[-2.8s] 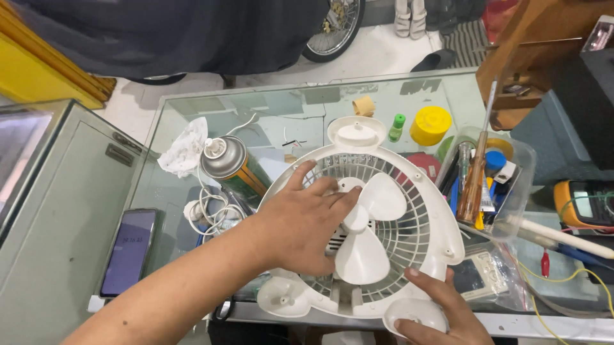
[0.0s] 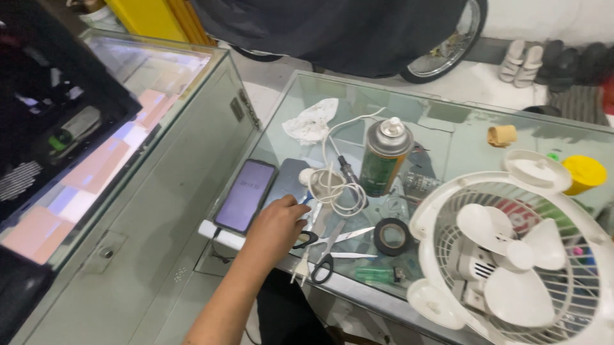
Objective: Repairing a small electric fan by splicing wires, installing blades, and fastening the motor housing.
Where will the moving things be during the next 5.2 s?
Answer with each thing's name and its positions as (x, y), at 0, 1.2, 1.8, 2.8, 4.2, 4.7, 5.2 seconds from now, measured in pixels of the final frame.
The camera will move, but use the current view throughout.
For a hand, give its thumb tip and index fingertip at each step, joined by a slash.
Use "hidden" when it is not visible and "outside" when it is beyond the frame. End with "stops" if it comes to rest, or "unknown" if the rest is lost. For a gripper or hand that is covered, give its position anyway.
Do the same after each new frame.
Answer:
white fan housing with grille: (518, 264) (518, 264) (518, 264) (518, 264) (518, 264) (506, 262) (547, 271)
white fan blades with motor: (516, 255) (470, 260) (475, 271) (481, 259) (496, 251) (495, 245) (519, 250)
left hand: (300, 224)/(306, 217) (466, 269)/(459, 260) (456, 259)/(453, 249) (453, 265)/(467, 260) (477, 257)/(473, 256) (472, 259)/(469, 258) (477, 237)/(482, 231)
right hand: outside/(561, 330) (523, 274)/(492, 249) (513, 284)/(483, 248) (510, 267)/(491, 248) (594, 271)/(553, 269) (558, 269)/(536, 232) (613, 253)/(577, 218)

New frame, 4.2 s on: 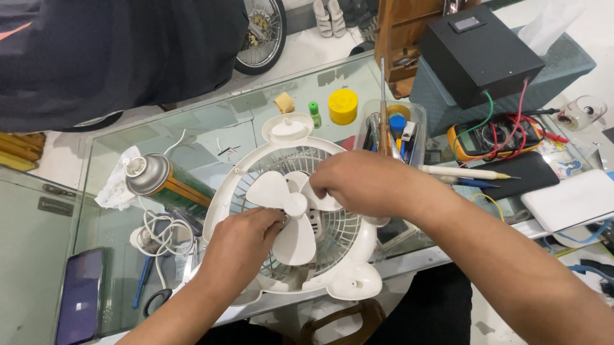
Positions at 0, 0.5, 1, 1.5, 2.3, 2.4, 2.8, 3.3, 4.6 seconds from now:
white fan blades with motor: (296, 208) (291, 204) (294, 203) (296, 201) (279, 208) (277, 208) (260, 195) (266, 193) (296, 198)
left hand: (280, 224)/(283, 222) (279, 227)/(281, 226) (257, 213)/(257, 206) (290, 218)/(276, 197) (264, 225)/(268, 205) (263, 225)/(268, 197) (244, 207)/(249, 185) (249, 205)/(255, 188) (289, 207)/(283, 193)
right hand: (339, 189)/(324, 201) (334, 197)/(302, 179) (329, 172)/(303, 158) (390, 187)/(364, 175) (371, 198)/(347, 183) (358, 194)/(339, 190) (319, 183)/(316, 187) (302, 185)/(301, 187) (365, 197)/(351, 194)

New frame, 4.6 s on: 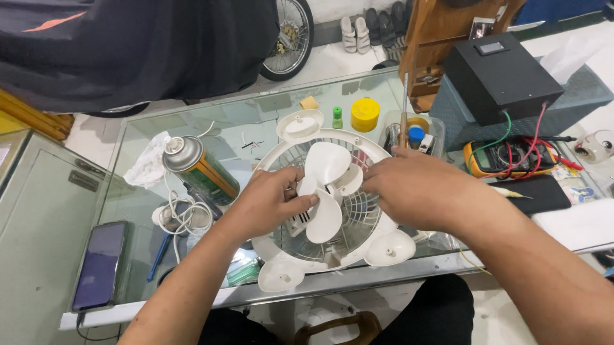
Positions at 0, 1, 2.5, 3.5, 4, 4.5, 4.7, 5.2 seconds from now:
white fan housing with grille: (321, 199) (336, 195) (273, 198) (275, 201) (286, 204) (289, 202) (293, 202) (273, 199)
white fan blades with motor: (319, 190) (326, 203) (301, 198) (302, 196) (308, 199) (311, 199) (308, 192) (295, 188)
left hand: (311, 197)/(305, 185) (319, 215)/(324, 193) (239, 243)/(233, 211) (242, 241)/(246, 237) (245, 242)/(248, 238) (245, 240)/(250, 230) (247, 242)/(250, 236) (240, 239)/(248, 226)
right hand: (383, 196)/(369, 193) (395, 194)/(389, 154) (321, 221)/(286, 195) (323, 205)/(320, 185) (334, 186)/(304, 194) (353, 186)/(305, 201) (341, 182)/(297, 193) (295, 229)/(291, 158)

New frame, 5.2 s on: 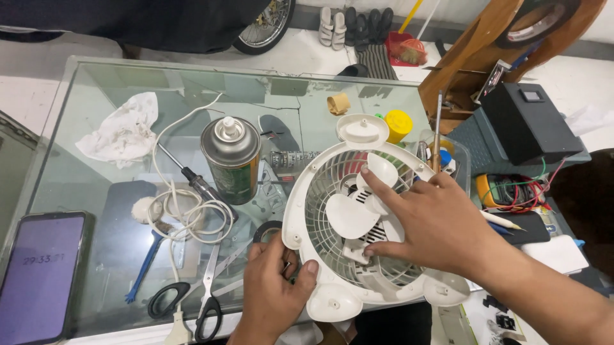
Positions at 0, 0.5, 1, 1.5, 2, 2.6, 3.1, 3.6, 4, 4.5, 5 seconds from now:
white fan housing with grille: (369, 222) (368, 226) (363, 226) (356, 224) (337, 226) (321, 216) (318, 208) (319, 209) (338, 213) (360, 216) (376, 218)
white fan blades with motor: (370, 206) (364, 210) (357, 215) (358, 212) (363, 216) (367, 214) (373, 212) (370, 214) (360, 213) (358, 212) (389, 207)
left hand: (313, 263)/(304, 243) (312, 266)/(303, 249) (312, 269)/(301, 230) (312, 270)/(300, 231) (294, 276)/(299, 237) (291, 271)/(293, 228) (287, 261)/(290, 221) (293, 265)/(289, 222) (308, 265)/(298, 235) (317, 268)/(304, 230) (326, 270)/(306, 237)
right hand: (366, 253)/(364, 170) (360, 258)/(353, 196) (381, 256)/(348, 200) (377, 253)/(348, 200) (394, 218)/(356, 208) (399, 217)/(361, 206) (403, 223)/(367, 205) (400, 218)/(362, 205) (383, 215)/(354, 210) (385, 213)/(351, 207) (414, 207)/(379, 197)

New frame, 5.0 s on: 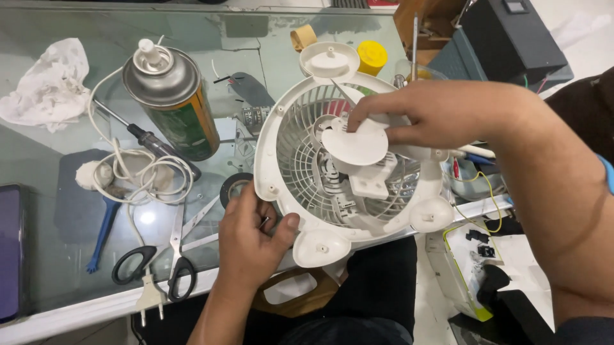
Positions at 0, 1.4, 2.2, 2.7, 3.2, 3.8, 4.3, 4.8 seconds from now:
white fan housing with grille: (347, 155) (354, 159) (357, 160) (351, 165) (350, 164) (359, 166) (356, 173) (346, 174)
white fan blades with motor: (361, 142) (345, 152) (340, 149) (346, 149) (345, 150) (365, 157) stops
left hand: (296, 217)/(273, 186) (272, 231)/(267, 190) (301, 225)/(280, 192) (301, 223)/(280, 199) (302, 223)/(281, 193) (319, 192)/(306, 189) (329, 207)/(311, 234) (301, 214)/(296, 238)
right hand: (388, 138)/(350, 133) (373, 151)/(340, 157) (348, 185)/(332, 146) (353, 193)/(329, 141) (355, 189)/(319, 131) (380, 265)/(368, 209) (377, 249)/(385, 243) (400, 265)/(379, 239)

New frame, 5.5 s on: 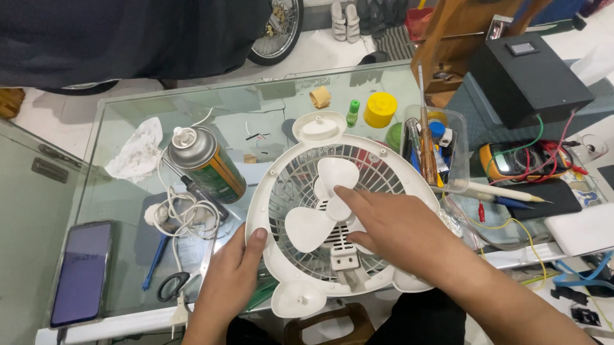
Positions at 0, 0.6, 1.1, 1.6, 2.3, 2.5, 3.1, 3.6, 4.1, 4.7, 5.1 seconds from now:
white fan blades with motor: (337, 209) (334, 213) (335, 211) (340, 211) (340, 211) (339, 212) (340, 212) (338, 216) (337, 217) (343, 210) (350, 204)
left hand: (260, 230)/(266, 249) (262, 243)/(249, 261) (268, 247)/(247, 273) (275, 241)/(298, 221) (315, 242)/(311, 236) (317, 236)/(326, 222) (317, 237)/(326, 223) (317, 236)/(324, 227) (315, 249)/(326, 227) (157, 285)/(171, 265) (140, 308)/(147, 298)
right hand: (353, 239)/(338, 187) (343, 228)/(319, 194) (338, 222)/(330, 198) (392, 210)/(375, 200) (383, 241)/(364, 220) (367, 227)/(340, 209) (369, 229)/(343, 210) (371, 232)/(343, 212) (372, 231)/(342, 214) (370, 245)/(341, 216) (393, 244)/(363, 222)

